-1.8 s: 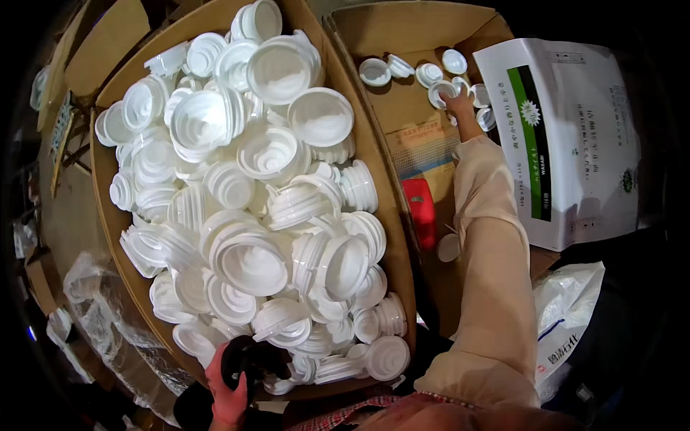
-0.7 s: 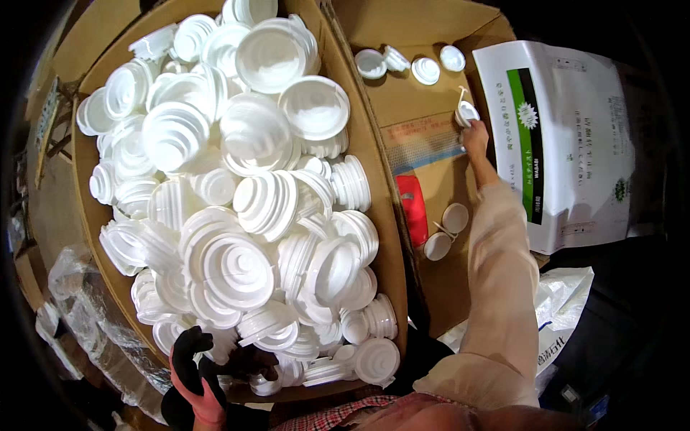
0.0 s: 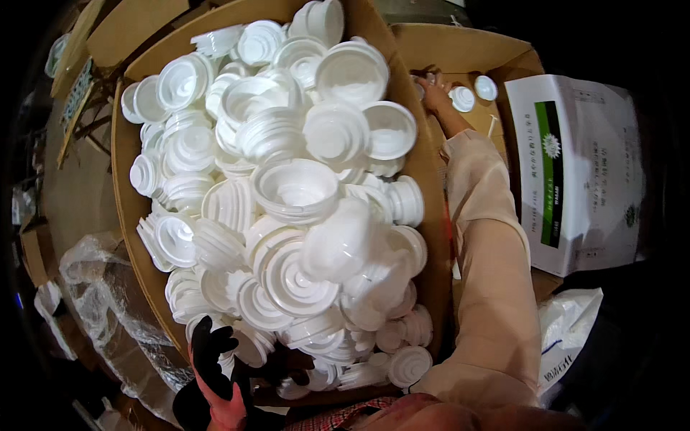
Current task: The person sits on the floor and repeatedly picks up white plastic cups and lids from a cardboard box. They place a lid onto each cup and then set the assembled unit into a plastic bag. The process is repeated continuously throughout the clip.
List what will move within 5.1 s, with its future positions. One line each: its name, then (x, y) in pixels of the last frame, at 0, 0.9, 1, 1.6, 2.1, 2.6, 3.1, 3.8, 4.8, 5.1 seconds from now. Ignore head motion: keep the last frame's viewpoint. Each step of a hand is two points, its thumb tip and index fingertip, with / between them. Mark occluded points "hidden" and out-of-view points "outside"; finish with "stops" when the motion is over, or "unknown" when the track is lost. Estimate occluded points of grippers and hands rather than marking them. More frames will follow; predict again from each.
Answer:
white round plastic lid: (477, 243) (477, 243) (477, 243) (477, 243) (477, 243) (477, 243) (410, 347) (266, 405) (285, 415) hidden
white round plastic lid: (460, 268) (460, 268) (460, 268) (460, 268) (460, 268) (460, 268) (434, 401) (312, 396) outside outside
white plastic sprue stick: (468, 254) (468, 254) (468, 254) (468, 254) (468, 254) (468, 254) (425, 390) (285, 386) outside outside
white ribbed plastic cup: (485, 87) (485, 87) (485, 87) (476, 60) hidden hidden hidden hidden hidden hidden
left hand: (238, 368)/(200, 332) (230, 354)/(207, 320) (230, 348)/(210, 315) (235, 373)/(215, 335) (206, 405)/(180, 378) (239, 419)/(219, 401) outside/(243, 405) outside (266, 418)/(233, 389) outside/(298, 419)
right hand: (422, 108)/(417, 82) (455, 101)/(469, 82) (448, 100)/(465, 84) (458, 95)/(469, 75) (493, 226)/(498, 203) (453, 241)/(457, 239) (434, 362)/(426, 354) (282, 384)/(293, 369) (308, 411)/(299, 403) outside

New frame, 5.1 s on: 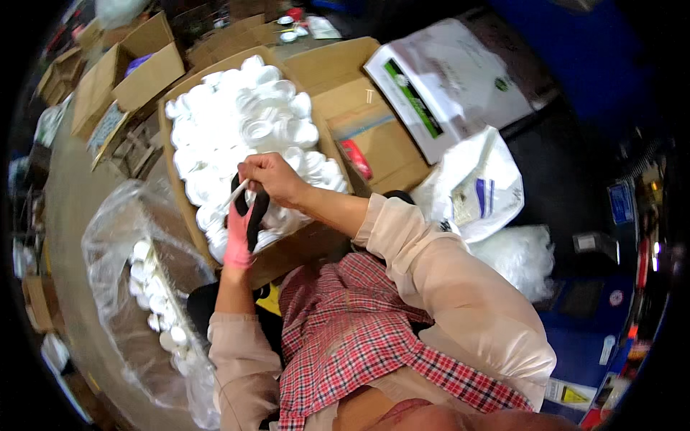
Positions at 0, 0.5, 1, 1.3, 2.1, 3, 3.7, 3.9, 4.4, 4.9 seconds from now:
brown cloth: (253, 215) (253, 215) (246, 222) (225, 206) (226, 232) (251, 218) (222, 221) (224, 202) (228, 231) (228, 231)
white round plastic lid: hidden hidden hidden hidden hidden (230, 232) (233, 205) (252, 216) (200, 209) (218, 210)
white round plastic lid: (239, 197) (196, 200) (194, 209) (203, 210) (221, 208) hidden hidden hidden (225, 234) (225, 234)
white ribbed plastic cup: hidden hidden hidden hidden hidden hidden hidden hidden (299, 133) (237, 183)
left hand: (261, 197)/(255, 180) (186, 200)/(185, 181) (196, 213)/(177, 199) (206, 205)/(193, 190) (199, 209)/(219, 199) (201, 209)/(199, 200) (197, 202)/(233, 188) (233, 211)/(228, 191) (161, 217)/(187, 184) (221, 214)/(206, 188)
right hand: (247, 161)/(246, 172) (442, 165)/(442, 154) (254, 218)/(256, 204) (234, 207)/(224, 193) (235, 233)/(222, 231) (249, 211)/(238, 204) (242, 227)/(227, 228) (237, 209)/(223, 205) (293, 153)/(303, 140) (252, 197)/(262, 187)

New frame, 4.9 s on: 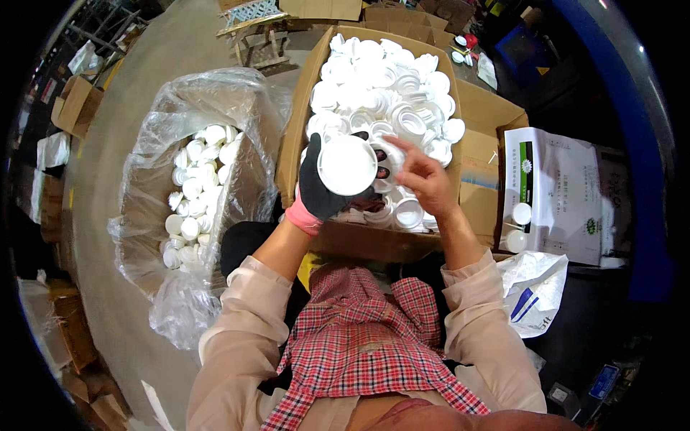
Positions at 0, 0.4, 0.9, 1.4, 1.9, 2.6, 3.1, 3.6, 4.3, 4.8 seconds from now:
white round plastic lid: (347, 165) (365, 164) (361, 165) (363, 165) (391, 174) (191, 152) hidden hidden hidden hidden
white round plastic lid: (338, 190) (338, 190) (338, 190) (338, 190) (338, 190) (338, 190) (311, 186) (325, 170) (356, 174) (352, 176)
white ribbed plastic cup: (390, 159) (389, 166) (383, 168) (381, 167) (400, 174) (191, 151) hidden hidden hidden hidden
white ribbed plastic cup: hidden hidden hidden hidden hidden hidden (384, 169) (387, 149) (377, 175) (372, 177)
left hand: (362, 175)/(361, 142) (360, 169)/(372, 134) (382, 186)/(373, 142) (385, 183)/(376, 135) (396, 190)/(389, 157) (219, 168)/(233, 152) (321, 195)/(317, 163) (311, 158)/(337, 146) (380, 197)/(361, 142) (375, 195)/(359, 141)
right hand: (395, 181)/(409, 180) (388, 193)/(401, 146) (376, 194)/(395, 152) (374, 194)/(391, 153) (424, 145)/(402, 154) (362, 184)/(366, 176) (341, 184)/(342, 165) (384, 162)/(386, 134) (374, 202)/(376, 155) (371, 203)/(370, 157)

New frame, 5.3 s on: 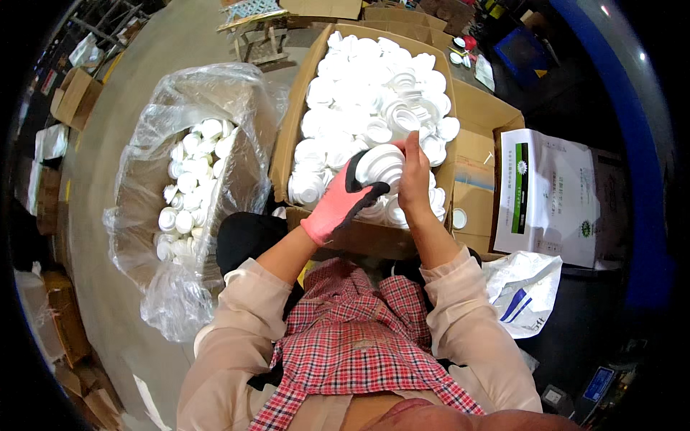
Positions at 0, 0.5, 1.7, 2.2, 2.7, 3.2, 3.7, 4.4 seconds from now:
white round plastic lid: (378, 169) (356, 160) (250, 136) hidden hidden hidden hidden hidden
white round plastic lid: (459, 219) (459, 219) (459, 219) (459, 219) (459, 219) (459, 219) (447, 228) (393, 156)
white round plastic lid: hidden hidden hidden hidden (426, 238) hidden hidden (388, 189)
white ribbed plastic cup: (385, 167) (359, 156) (245, 134) hidden hidden hidden hidden hidden
left hand: (383, 192)/(376, 157) (340, 153)/(361, 150) (237, 154)/(253, 129) (307, 161)/(322, 152) (353, 172)/(357, 165) (374, 169)/(379, 170) (380, 177)/(382, 177) (388, 198)/(389, 153)
right hand: (414, 135)/(385, 148) (395, 154)/(383, 131) (360, 180)/(359, 148) (476, 181)/(475, 171) (437, 241)/(444, 237) (439, 234)/(439, 238) (443, 232)/(447, 237) (398, 183)/(407, 173)

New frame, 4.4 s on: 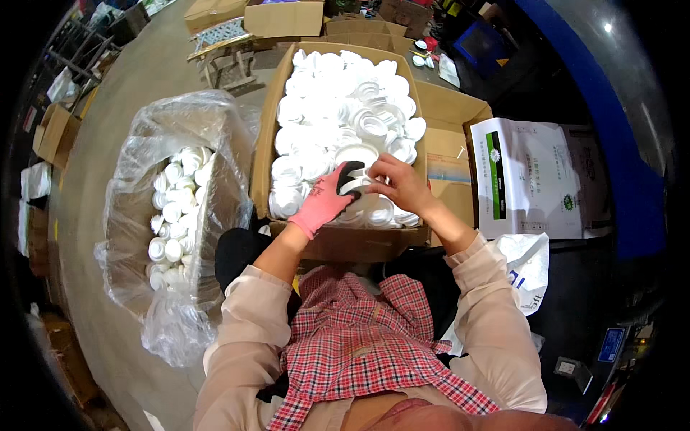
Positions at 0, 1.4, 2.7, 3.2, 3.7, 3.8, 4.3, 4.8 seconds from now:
brown cloth: (332, 196) (332, 196) (327, 193) (340, 192) (299, 214) (308, 215) (329, 195) (349, 185)
white round plastic lid: (356, 159) (287, 168) (326, 172) (318, 185) (264, 167) (266, 168) (310, 168) (322, 171)
white round plastic lid: (361, 194) (314, 196) hidden hidden hidden hidden hidden hidden
left hand: (361, 202)/(356, 159) (253, 154)/(289, 136) (297, 155)/(330, 157) (321, 178)/(327, 165) (246, 159)/(262, 150) (251, 159)/(271, 153) (283, 157)/(307, 145) (302, 155)/(320, 147)
right hand: (368, 186)/(375, 175) (316, 151)/(317, 136) (334, 209)/(326, 204) (340, 172)/(338, 166) (306, 218)/(291, 199) (316, 220)/(304, 203) (329, 199)/(328, 180) (342, 198)/(339, 180)

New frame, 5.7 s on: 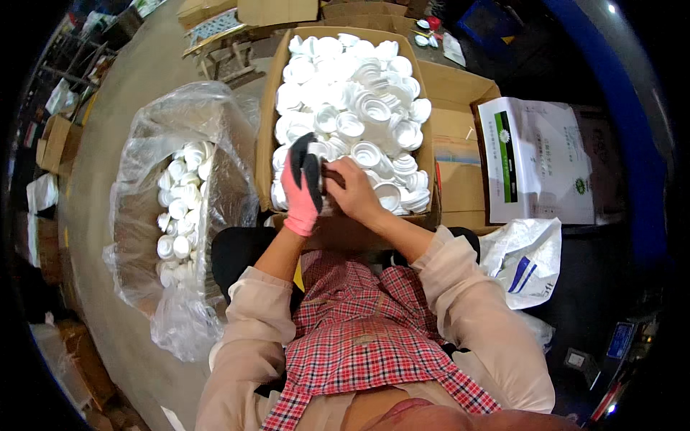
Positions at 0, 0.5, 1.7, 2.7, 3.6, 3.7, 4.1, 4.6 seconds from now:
white round plastic lid: (321, 183) (292, 157) (320, 162) (323, 169) (352, 170) (346, 165) (303, 162) hidden
white ribbed plastic cup: (416, 183) (402, 166) (363, 161) hidden (359, 168) (349, 162) (302, 159) hidden
left hand: (310, 156)/(308, 138) (254, 142)/(306, 127) (336, 172)/(322, 139) (343, 188)/(328, 139) (348, 184)/(336, 165) (338, 174)/(341, 160) (268, 165)/(284, 147) (176, 182)/(188, 157)
right hand: (327, 178)/(329, 165) (394, 187)/(397, 180) (360, 188)/(365, 135) unknown

